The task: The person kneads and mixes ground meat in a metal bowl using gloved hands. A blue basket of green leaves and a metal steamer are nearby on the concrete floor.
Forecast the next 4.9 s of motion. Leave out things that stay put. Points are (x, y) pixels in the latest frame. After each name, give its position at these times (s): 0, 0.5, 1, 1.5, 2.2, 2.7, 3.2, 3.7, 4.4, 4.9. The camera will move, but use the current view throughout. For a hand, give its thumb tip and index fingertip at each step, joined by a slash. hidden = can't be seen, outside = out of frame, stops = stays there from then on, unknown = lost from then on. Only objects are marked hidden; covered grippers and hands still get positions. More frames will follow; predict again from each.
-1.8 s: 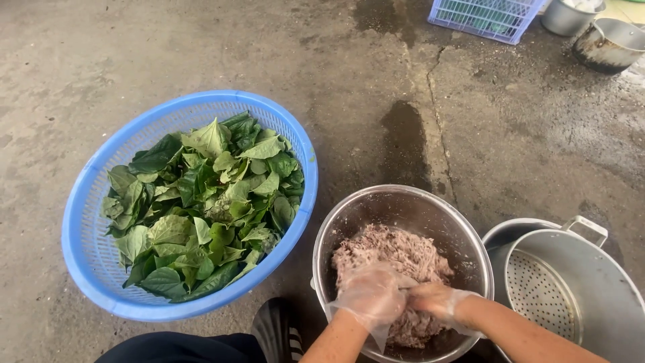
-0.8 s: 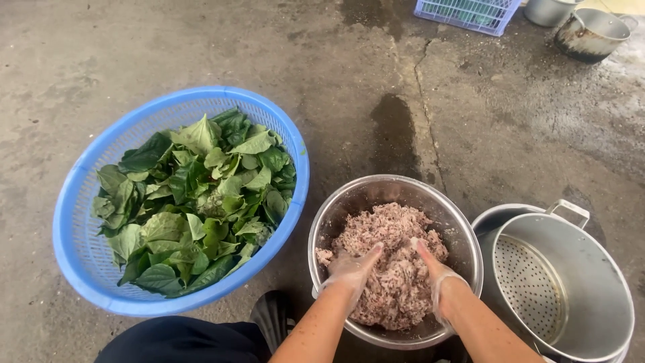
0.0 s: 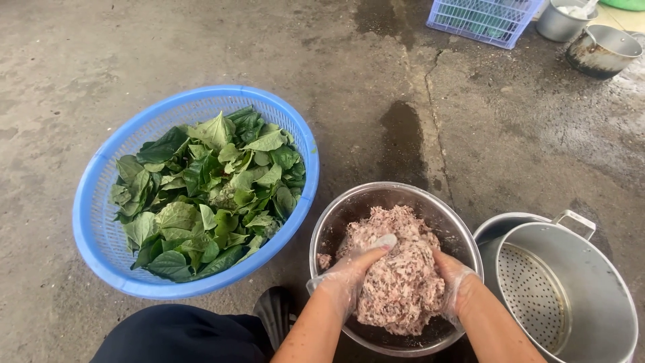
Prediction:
ground meat mixture: (395, 270) (401, 266) (402, 280) (383, 278) (391, 291) (389, 289) (394, 291) (390, 294) (396, 294) (396, 295)
left hand: (390, 239)/(359, 250) (392, 265)/(397, 246) (366, 291)/(366, 245) (395, 332)/(396, 285) (383, 273)/(323, 263) (387, 275)/(364, 267) (395, 260)/(375, 295) (382, 247)/(354, 263) (403, 261)/(389, 263) (356, 238)/(343, 271)
right hand: (420, 222)/(416, 243) (400, 257)/(388, 237) (384, 362)/(378, 337) (405, 279)/(407, 269) (411, 265)/(439, 259) (378, 290)/(410, 277) (406, 264)/(411, 280) (397, 260)/(416, 247) (397, 273)/(403, 271) (438, 242)/(424, 262)

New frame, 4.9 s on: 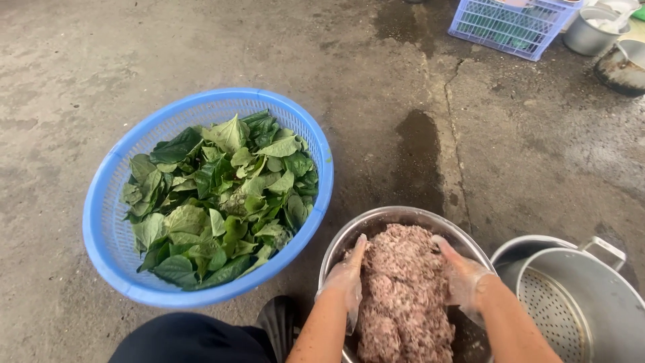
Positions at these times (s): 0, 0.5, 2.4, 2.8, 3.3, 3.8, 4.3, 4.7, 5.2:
ground meat mixture: (405, 293) (404, 284) (405, 290) (399, 292) (401, 296) (406, 289) (407, 292) (407, 286) (416, 284)
left hand: (368, 234)/(353, 267) (332, 313)/(367, 266) (389, 224)/(382, 227) (403, 281)/(386, 258) (369, 255)/(367, 257) (393, 278)/(380, 272) (393, 294)/(390, 278) (375, 253)/(373, 258) (389, 253)/(363, 242)
right hand: (450, 242)/(435, 263) (436, 226)/(430, 235) (426, 231)/(426, 228) (392, 325)/(389, 264) (436, 267)/(425, 250) (441, 283)/(439, 269) (422, 305)/(420, 267) (420, 271)/(429, 259) (427, 334)/(413, 318)

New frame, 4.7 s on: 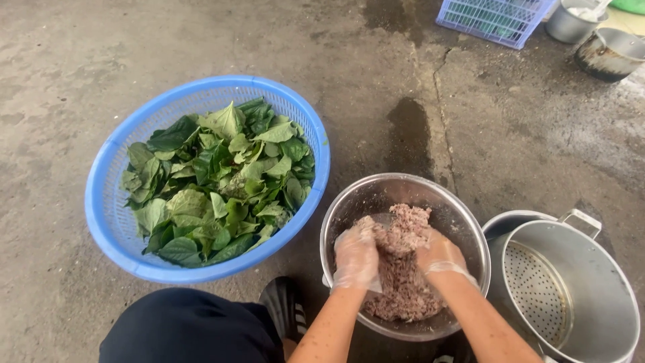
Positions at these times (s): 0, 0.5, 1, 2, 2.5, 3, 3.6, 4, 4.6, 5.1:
ground meat mixture: (400, 264) (408, 261) (399, 270) (392, 278) (395, 270) (397, 271) (386, 269) (394, 263) (391, 270) (396, 266)
left hand: (370, 234)/(368, 239) (382, 233)/(358, 225) (407, 261)/(356, 240) (378, 234)/(337, 241) (394, 246)/(364, 240) (395, 246)/(373, 239) (378, 214)/(361, 236) (350, 231)/(357, 228) (404, 267)/(380, 266) (391, 268)/(344, 241)
right hand: (412, 250)/(420, 240) (419, 305)/(406, 293) (396, 274)/(426, 238) (398, 245)/(418, 232) (399, 254)/(395, 243) (426, 257)/(447, 232) (380, 238)/(401, 237) (409, 255)/(408, 227) (392, 311)/(393, 286) (421, 257)/(428, 240)

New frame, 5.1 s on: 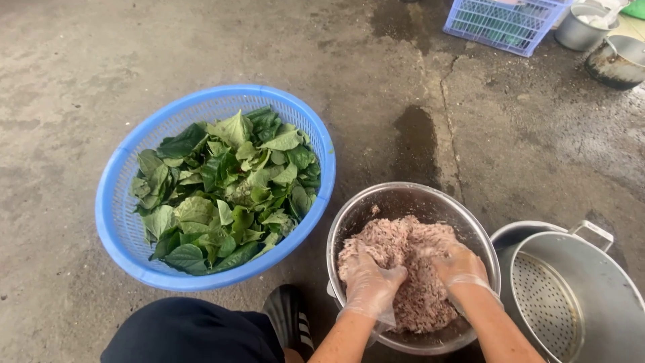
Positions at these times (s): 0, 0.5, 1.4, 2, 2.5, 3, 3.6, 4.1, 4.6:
ground meat mixture: (408, 270) (405, 276) (404, 265) (403, 266) (406, 242) (394, 233) (404, 260) (397, 269) (407, 270)
left hand: (404, 272)/(356, 245) (405, 255)/(362, 265) (441, 285)/(401, 287) (405, 255)/(376, 274) (376, 225)/(394, 241) (399, 242)/(406, 245) (384, 243)/(384, 235) (374, 279)/(387, 262) (385, 262)/(377, 252)
right hand: (433, 262)/(441, 245) (409, 266)/(423, 275) (405, 270)/(429, 258) (415, 254)/(420, 282) (456, 270)/(444, 264) (413, 275)/(401, 218) (404, 308)/(398, 292) (394, 240)/(394, 223) (412, 281)/(413, 270)

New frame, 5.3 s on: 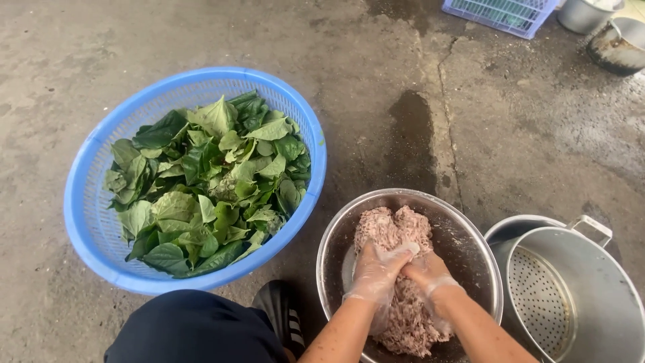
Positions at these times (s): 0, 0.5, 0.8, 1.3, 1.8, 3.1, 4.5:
ground meat mixture: (400, 277) (406, 273) (401, 277) (394, 260) (410, 277) (394, 268) (400, 272)
left hand: (414, 253)/(370, 236) (405, 241)/(409, 265) (356, 217)/(346, 252) (317, 221)/(352, 241) (420, 217)/(402, 246) (421, 259)/(378, 260) (392, 252)/(390, 245)
right hand: (395, 261)/(421, 261) (431, 245)/(431, 262) (423, 232)/(440, 235) (416, 222)/(418, 229) (435, 243)/(425, 224) (390, 288)/(412, 251) (415, 235)/(413, 245)

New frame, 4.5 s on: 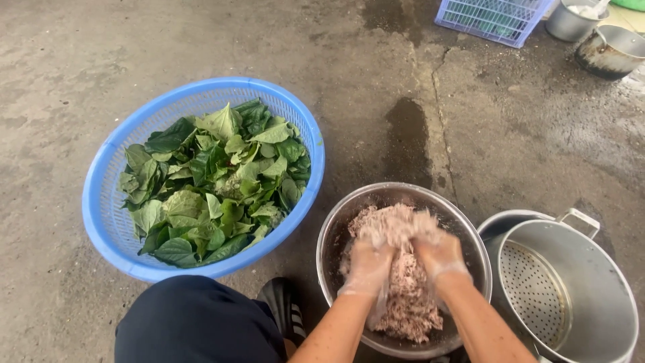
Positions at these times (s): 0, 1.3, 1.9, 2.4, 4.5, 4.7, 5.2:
ground meat mixture: (397, 268) (383, 236) (380, 233) (394, 247) (393, 269) stops
left hand: (389, 250)/(387, 244) (340, 212)/(362, 220) (400, 293)/(373, 226) (382, 270)/(357, 250) (406, 283)/(399, 279) (386, 289)/(379, 271) (363, 266)/(352, 259)
right hand: (409, 232)/(408, 242) (405, 216)/(414, 193) (381, 214)/(392, 219) (407, 273)/(403, 278) (408, 257)/(406, 259) (393, 268)/(383, 265) (407, 235)/(410, 236)

